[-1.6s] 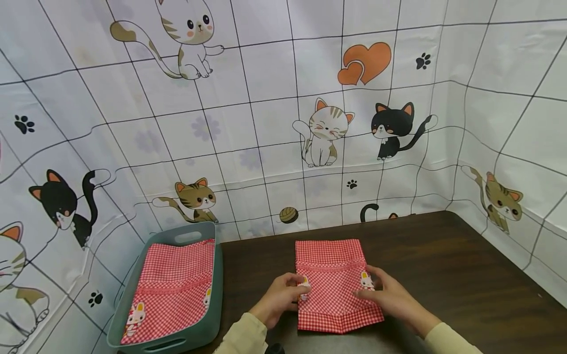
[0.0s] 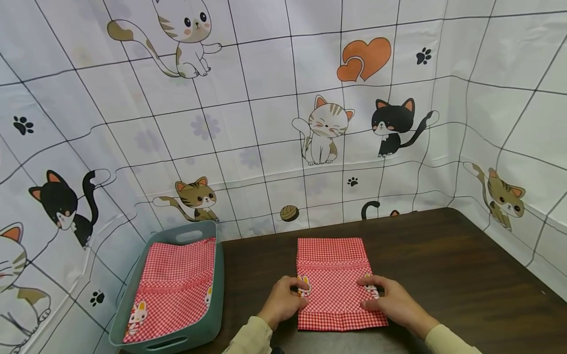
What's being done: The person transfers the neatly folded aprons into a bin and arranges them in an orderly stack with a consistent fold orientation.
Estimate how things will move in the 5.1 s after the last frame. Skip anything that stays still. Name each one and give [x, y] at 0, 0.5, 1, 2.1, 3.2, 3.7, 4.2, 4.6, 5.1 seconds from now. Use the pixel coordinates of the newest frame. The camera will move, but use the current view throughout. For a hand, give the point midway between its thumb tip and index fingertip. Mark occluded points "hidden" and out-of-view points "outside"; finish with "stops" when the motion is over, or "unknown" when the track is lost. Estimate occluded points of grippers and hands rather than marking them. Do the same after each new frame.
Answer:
folded red gingham apron: [338, 283] [338, 284] [333, 276] [317, 250] [308, 238] [301, 234] [284, 234] [266, 237] [245, 242]
left hand: [311, 295] [310, 294] [304, 285] [287, 261] [279, 247] [271, 243] [253, 244] [236, 247] [212, 251]
right hand: [360, 290] [361, 291] [358, 283] [344, 258] [336, 245] [329, 241] [312, 239] [295, 241] [274, 245]

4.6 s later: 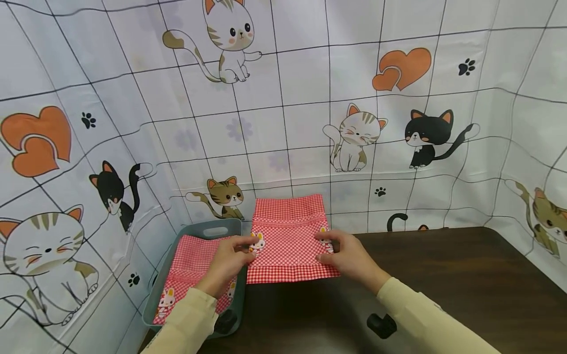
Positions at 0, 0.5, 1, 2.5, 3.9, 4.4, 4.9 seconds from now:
folded red gingham apron: [291, 239] [270, 242] [247, 243] [193, 263] stops
left hand: [260, 246] [238, 248] [214, 247] [156, 271] [162, 276] stops
right hand: [318, 246] [298, 248] [274, 246] [223, 263] stops

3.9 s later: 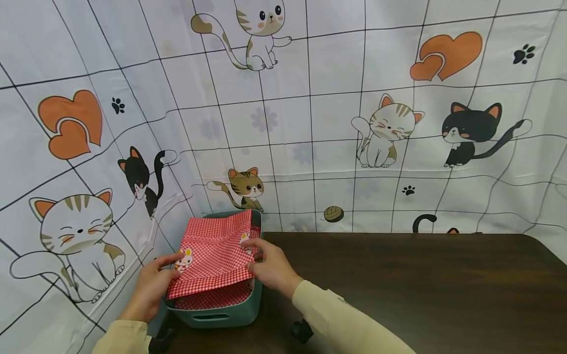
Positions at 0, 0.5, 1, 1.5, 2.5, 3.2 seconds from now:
folded red gingham apron: [215, 254] [215, 254] [214, 254] [214, 254] [224, 266] [224, 266]
left hand: [183, 262] [183, 261] [183, 262] [182, 261] [193, 251] unknown
right hand: [246, 256] [246, 256] [246, 256] [246, 256] [266, 248] unknown

